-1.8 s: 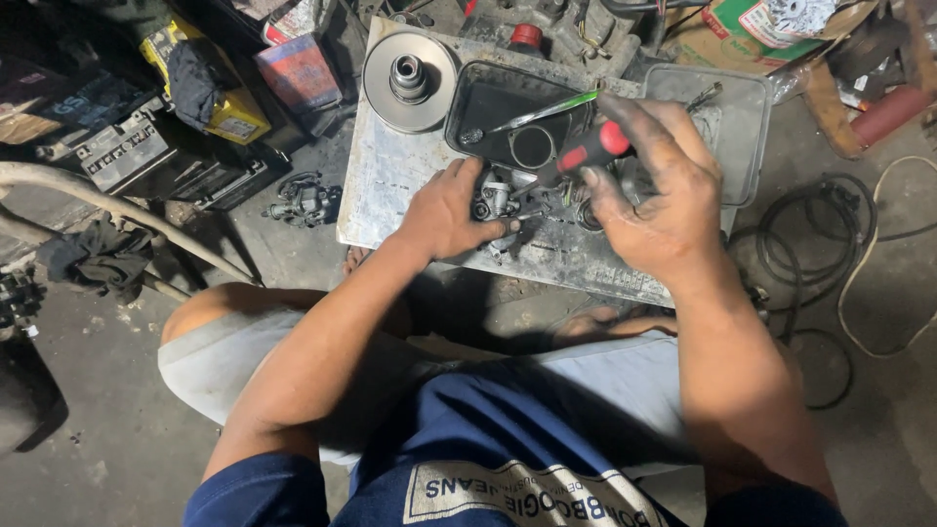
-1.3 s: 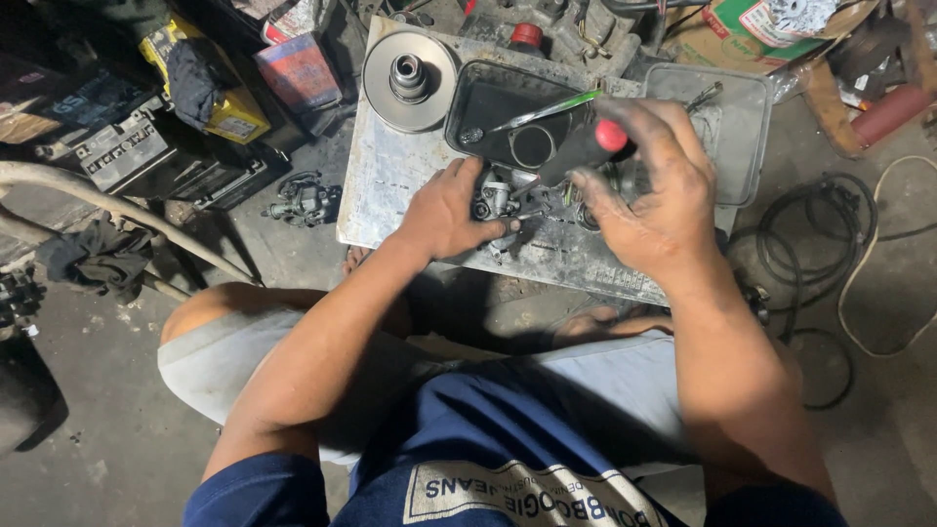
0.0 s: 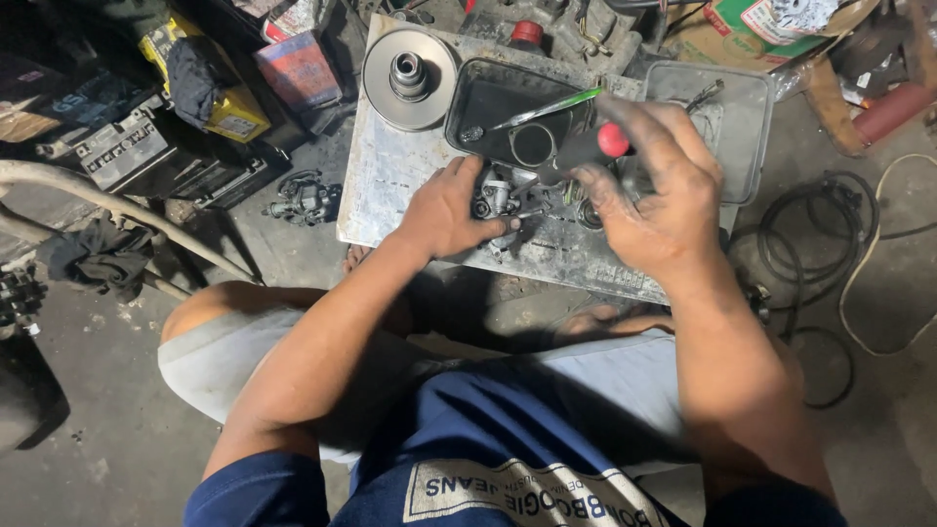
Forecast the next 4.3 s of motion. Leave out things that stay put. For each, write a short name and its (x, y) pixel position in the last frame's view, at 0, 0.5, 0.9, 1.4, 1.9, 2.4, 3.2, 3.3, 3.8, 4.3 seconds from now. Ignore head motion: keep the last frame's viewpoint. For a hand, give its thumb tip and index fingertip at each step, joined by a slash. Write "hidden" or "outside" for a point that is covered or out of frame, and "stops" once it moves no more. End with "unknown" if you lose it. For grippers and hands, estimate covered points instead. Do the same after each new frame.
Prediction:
right hand: (576, 165)/(604, 103) (571, 175)/(592, 119) (580, 180)/(589, 111) (584, 166)/(593, 108) (588, 164)/(592, 108) (598, 168)/(596, 112) (556, 179)/(590, 115) (566, 174)/(591, 114) (573, 170)/(587, 120) (573, 168)/(594, 114)

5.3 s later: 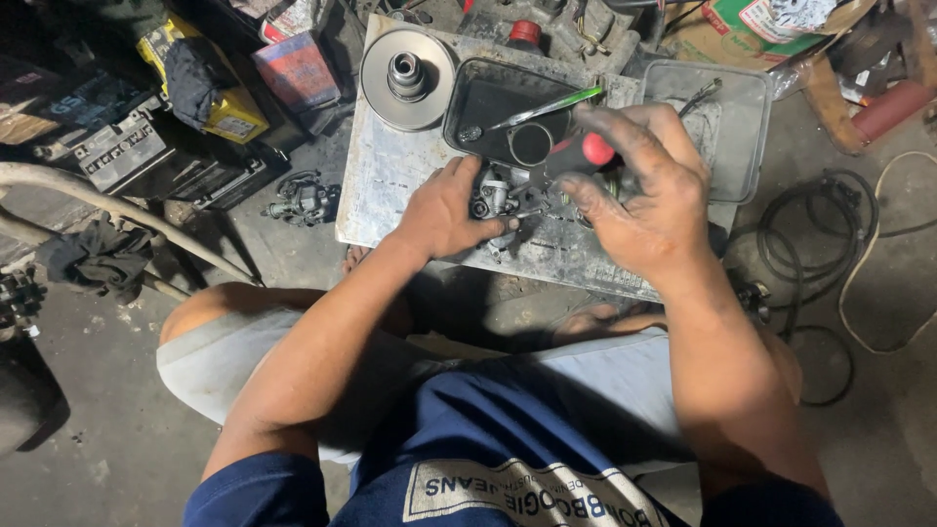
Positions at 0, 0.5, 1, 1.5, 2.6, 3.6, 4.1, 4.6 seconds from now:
black and red screwdriver: (564, 164) (564, 160) (565, 157) (570, 154) (562, 171) (563, 169) (594, 161) (579, 165)
right hand: (557, 178)/(588, 112) (567, 168)/(587, 108) (579, 169)/(593, 106) (585, 163)/(601, 95) (536, 189)/(541, 149) (539, 192)/(549, 157) (551, 187)/(569, 154) (544, 191)/(556, 156)

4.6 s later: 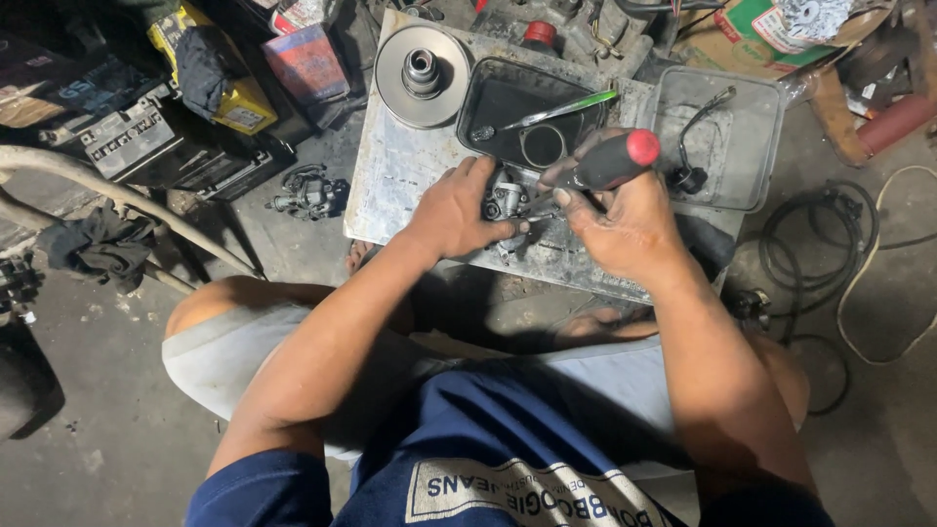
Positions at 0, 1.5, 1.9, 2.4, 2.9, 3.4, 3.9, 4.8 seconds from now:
black and red screwdriver: (596, 168) (590, 196) (597, 179) (594, 177) (598, 178) (600, 173) (598, 177) (589, 184)
right hand: (559, 193)/(574, 159) (583, 199)/(605, 162) (597, 188)/(639, 107) (596, 185)/(634, 113) (609, 187)/(636, 120) (614, 180)/(640, 120) (606, 189)/(629, 120) (591, 218)/(614, 136)

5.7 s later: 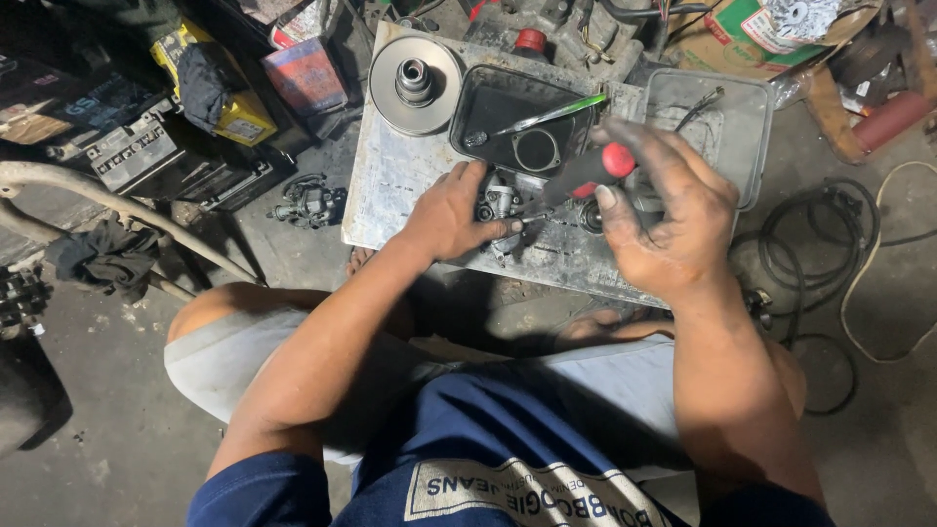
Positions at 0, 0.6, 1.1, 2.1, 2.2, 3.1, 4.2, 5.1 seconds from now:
black and red screwdriver: (580, 180) (578, 180) (573, 185) (578, 185) (575, 188) (582, 186) (592, 178) (598, 162)
right hand: (606, 185)/(612, 123) (600, 184)/(607, 129) (583, 199)/(597, 142) (608, 189)/(605, 142) (593, 207)/(594, 149) (595, 201)/(597, 139) (578, 204)/(607, 129) (558, 177)/(578, 134)

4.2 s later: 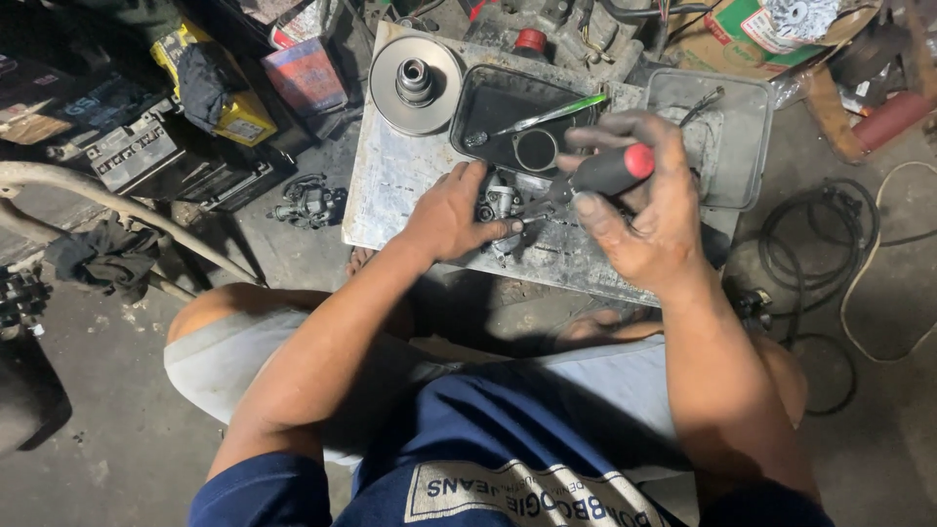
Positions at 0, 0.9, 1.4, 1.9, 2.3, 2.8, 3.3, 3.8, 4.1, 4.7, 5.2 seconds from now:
black and red screwdriver: (594, 177) (600, 161) (571, 162) (569, 161) (556, 167) (558, 175) (548, 171) (558, 175) (561, 174) (553, 171) (551, 166)
right hand: (580, 203)/(609, 128) (560, 176)/(579, 133) (533, 176)/(554, 137) (532, 176)/(550, 137) (518, 183)/(542, 146) (540, 192)/(604, 107) (529, 185)/(566, 134) (555, 186)/(562, 143) (546, 190)/(566, 128) (557, 174)/(575, 111) (558, 173)/(577, 117)

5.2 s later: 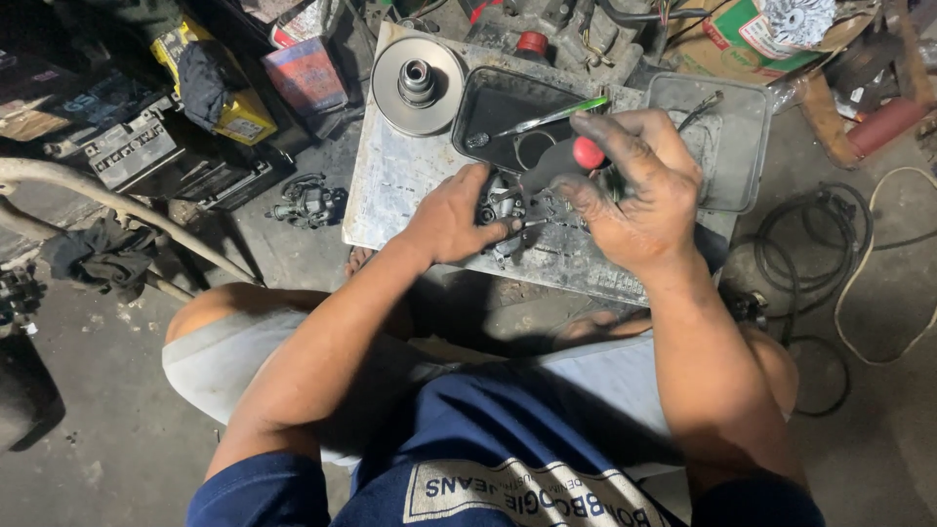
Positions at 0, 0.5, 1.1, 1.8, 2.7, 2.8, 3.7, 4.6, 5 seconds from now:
right hand: (562, 174)/(581, 119) (560, 183)/(574, 128) (567, 184)/(575, 133) (571, 176)/(576, 121) (561, 183)/(579, 131) (568, 178)/(586, 122) (556, 185)/(571, 132) (564, 179)/(580, 114) (571, 178)/(610, 99)

